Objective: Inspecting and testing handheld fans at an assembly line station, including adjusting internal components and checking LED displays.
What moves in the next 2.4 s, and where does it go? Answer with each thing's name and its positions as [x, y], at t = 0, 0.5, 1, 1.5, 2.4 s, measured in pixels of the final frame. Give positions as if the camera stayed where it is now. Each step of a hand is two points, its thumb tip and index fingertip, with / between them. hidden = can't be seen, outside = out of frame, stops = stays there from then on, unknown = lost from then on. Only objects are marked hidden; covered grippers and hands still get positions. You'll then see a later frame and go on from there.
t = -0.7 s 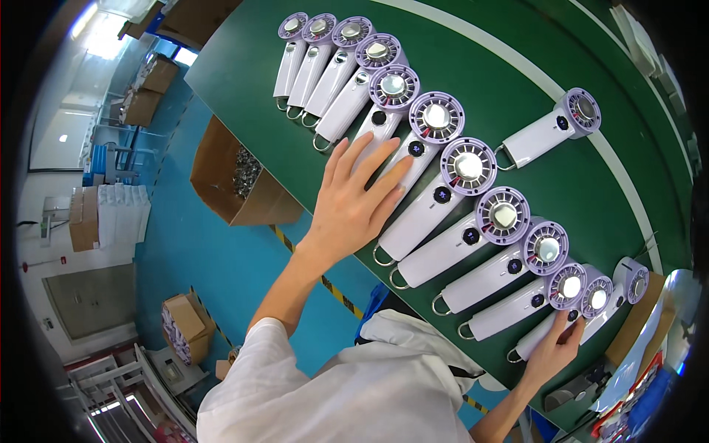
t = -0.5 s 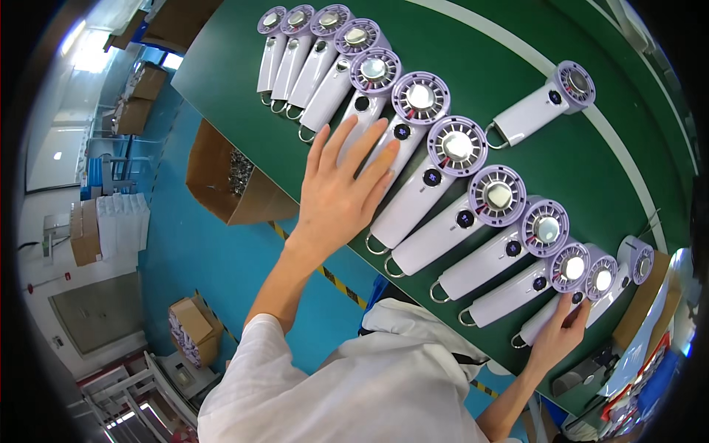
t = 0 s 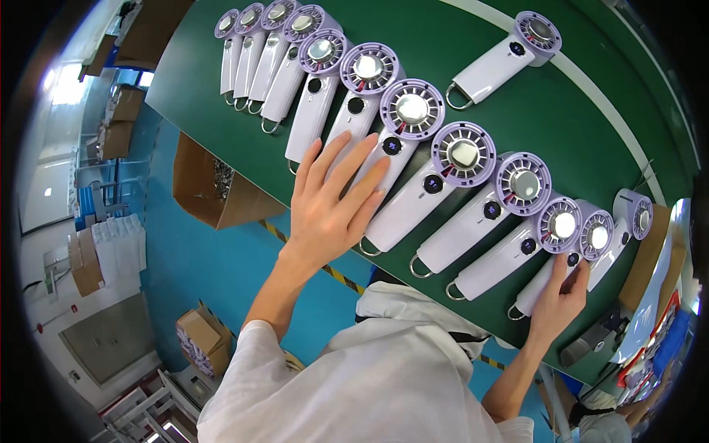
white and lavender handheld fan: [568, 264] [566, 263] [559, 259] [554, 259] [553, 260]
left hand: [376, 189]/[384, 161] [398, 220]/[414, 190] [396, 225]/[406, 192] [436, 253]/[460, 227] [462, 277]/[492, 247]
right hand: [562, 254]/[570, 256] [558, 253]/[567, 255] [548, 251]/[564, 252] [543, 253]/[560, 252] [540, 255]/[561, 255]

